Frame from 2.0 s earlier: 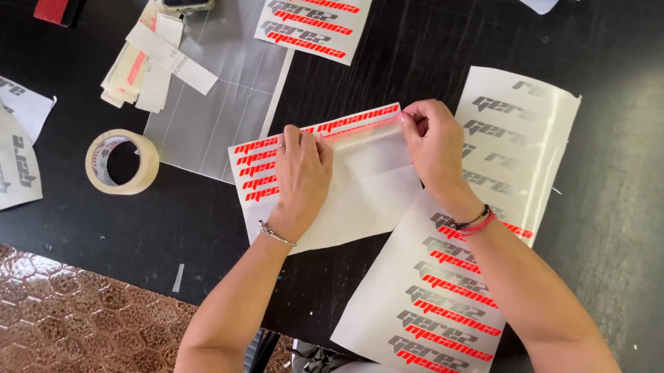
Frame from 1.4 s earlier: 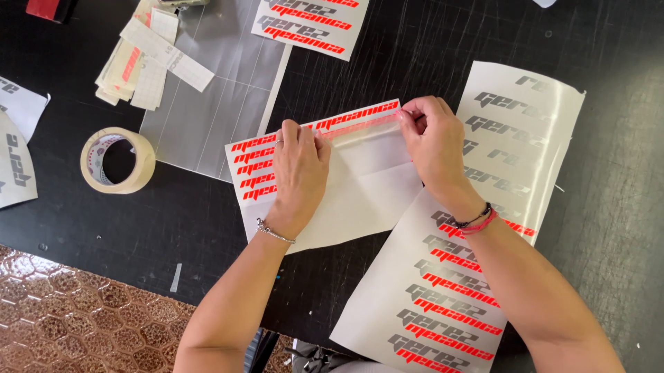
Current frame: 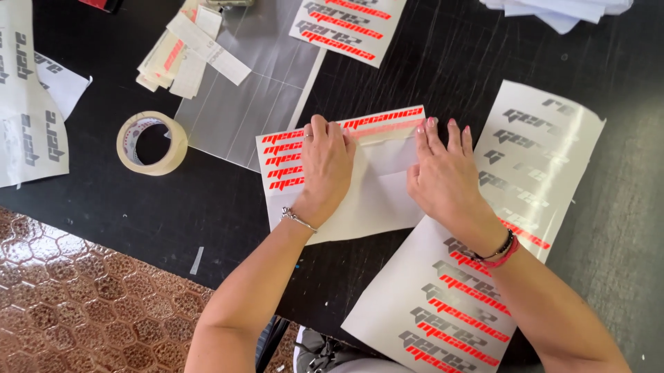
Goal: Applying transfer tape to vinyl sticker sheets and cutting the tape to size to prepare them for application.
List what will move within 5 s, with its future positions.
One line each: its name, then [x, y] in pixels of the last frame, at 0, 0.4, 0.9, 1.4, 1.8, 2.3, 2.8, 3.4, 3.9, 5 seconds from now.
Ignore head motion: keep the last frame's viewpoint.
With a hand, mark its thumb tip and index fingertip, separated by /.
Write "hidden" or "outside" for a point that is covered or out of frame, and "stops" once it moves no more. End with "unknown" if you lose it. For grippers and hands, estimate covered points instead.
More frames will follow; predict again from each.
right hand: [420, 167]/[421, 131] [365, 171]/[352, 135] [446, 153]/[430, 125] [370, 165]/[358, 141] [364, 174]/[350, 147] [413, 161]/[398, 134] [420, 117]/[433, 133] [423, 124]/[434, 130] [395, 130]/[407, 136] [433, 128]/[445, 134]

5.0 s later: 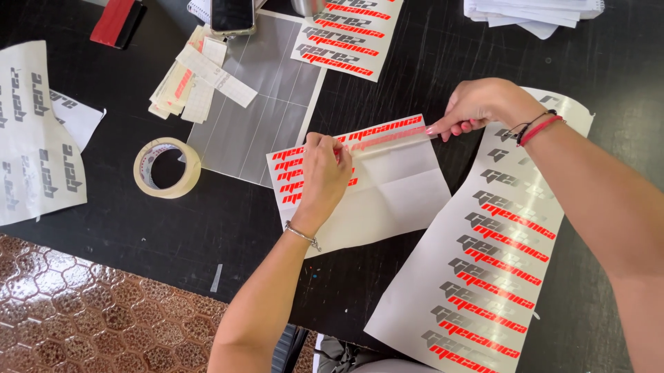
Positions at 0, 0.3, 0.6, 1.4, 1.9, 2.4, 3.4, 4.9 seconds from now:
strip of clear transfer tape: [390, 139] [391, 139] [376, 145] [360, 148] [357, 147] [354, 146] [390, 132] [391, 140]
right hand: [432, 134]/[443, 138] [421, 136]/[433, 139] [380, 148]/[391, 150] [364, 150]/[374, 153] [368, 151]/[379, 153] [360, 149]/[374, 153] [403, 137]/[412, 140] [401, 141]/[418, 148]

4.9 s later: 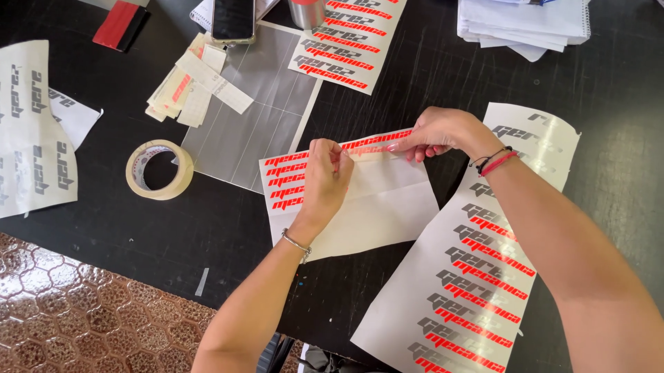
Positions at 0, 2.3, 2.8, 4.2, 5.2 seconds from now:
right hand: [392, 152]/[408, 160] [355, 289]/[387, 322] [391, 156]/[399, 170] [418, 146]/[433, 154] [407, 148]/[420, 157]

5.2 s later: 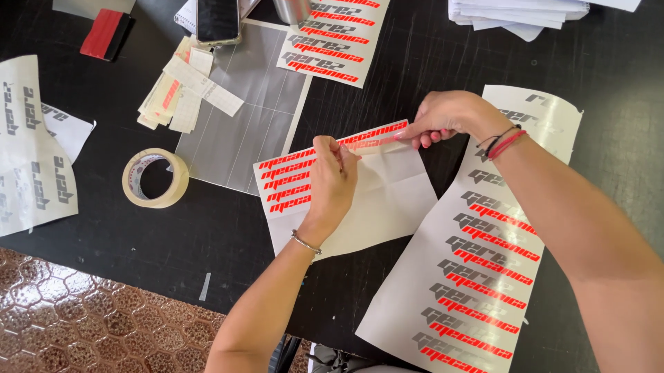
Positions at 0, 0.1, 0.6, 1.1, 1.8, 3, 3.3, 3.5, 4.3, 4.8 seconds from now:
strip of clear transfer tape: [381, 143] [381, 144] [381, 145] [383, 140] [421, 155] [520, 208] [511, 216] [519, 213] stops
white backing sheet with red 'mecanica' decals: [345, 194] [345, 194] [345, 194] [345, 194] [347, 195] [333, 190] stops
left hand: [342, 152]/[341, 149] [343, 152]/[340, 149] [341, 149]/[338, 146] [345, 147]/[344, 142] [412, 171]/[412, 172] [466, 197]/[462, 198] [460, 206]/[457, 209] [466, 192]/[461, 196] stops
right hand: [401, 140]/[415, 148] [395, 141]/[409, 148] [395, 142]/[411, 148] [406, 141]/[418, 146] [436, 142]/[439, 126] [581, 220]/[581, 225] [562, 223]/[568, 233] [569, 228]/[580, 236] [568, 224]/[576, 230] [567, 223]/[576, 227]

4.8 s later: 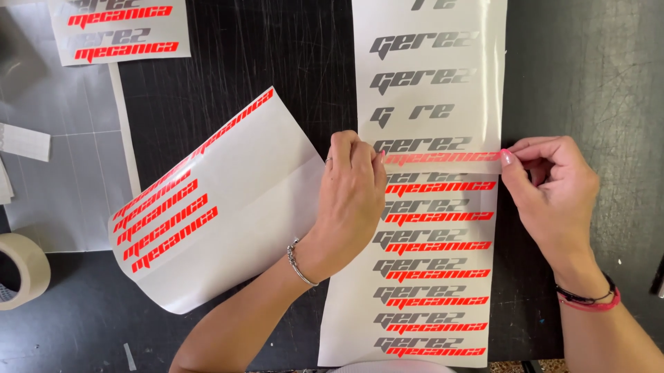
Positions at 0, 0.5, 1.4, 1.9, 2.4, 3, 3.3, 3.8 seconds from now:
left hand: [372, 154]/[372, 167] [375, 154]/[372, 162] [372, 152]/[371, 163] [370, 150]/[370, 163] [367, 151]/[369, 165] stops

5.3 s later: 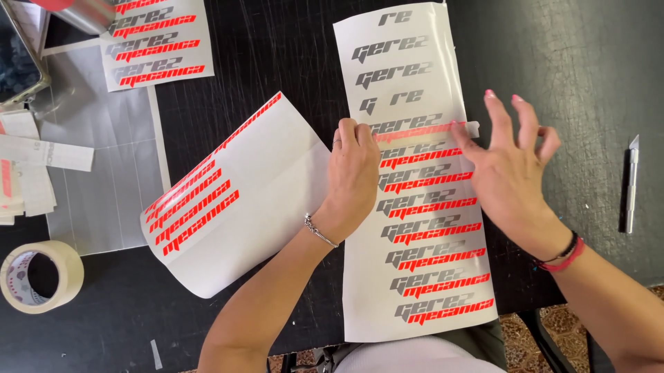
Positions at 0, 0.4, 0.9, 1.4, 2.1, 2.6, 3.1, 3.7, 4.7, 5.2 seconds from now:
left hand: [364, 143]/[361, 150] [367, 148]/[364, 154] [379, 142]/[371, 150] [389, 134]/[378, 170] [390, 170]/[382, 138] [382, 176]/[371, 142] [382, 174]/[377, 134] [388, 176]/[386, 134] [390, 169]/[387, 138] [394, 169]/[394, 135]
right hand: [487, 150]/[456, 130] [459, 156]/[440, 135] [403, 167]/[389, 162] [395, 150]/[395, 143] [380, 150]/[393, 151] [386, 150]/[393, 150] [384, 152]/[398, 154] [390, 155]/[400, 156] [410, 162]/[420, 164] [407, 159]/[419, 161]

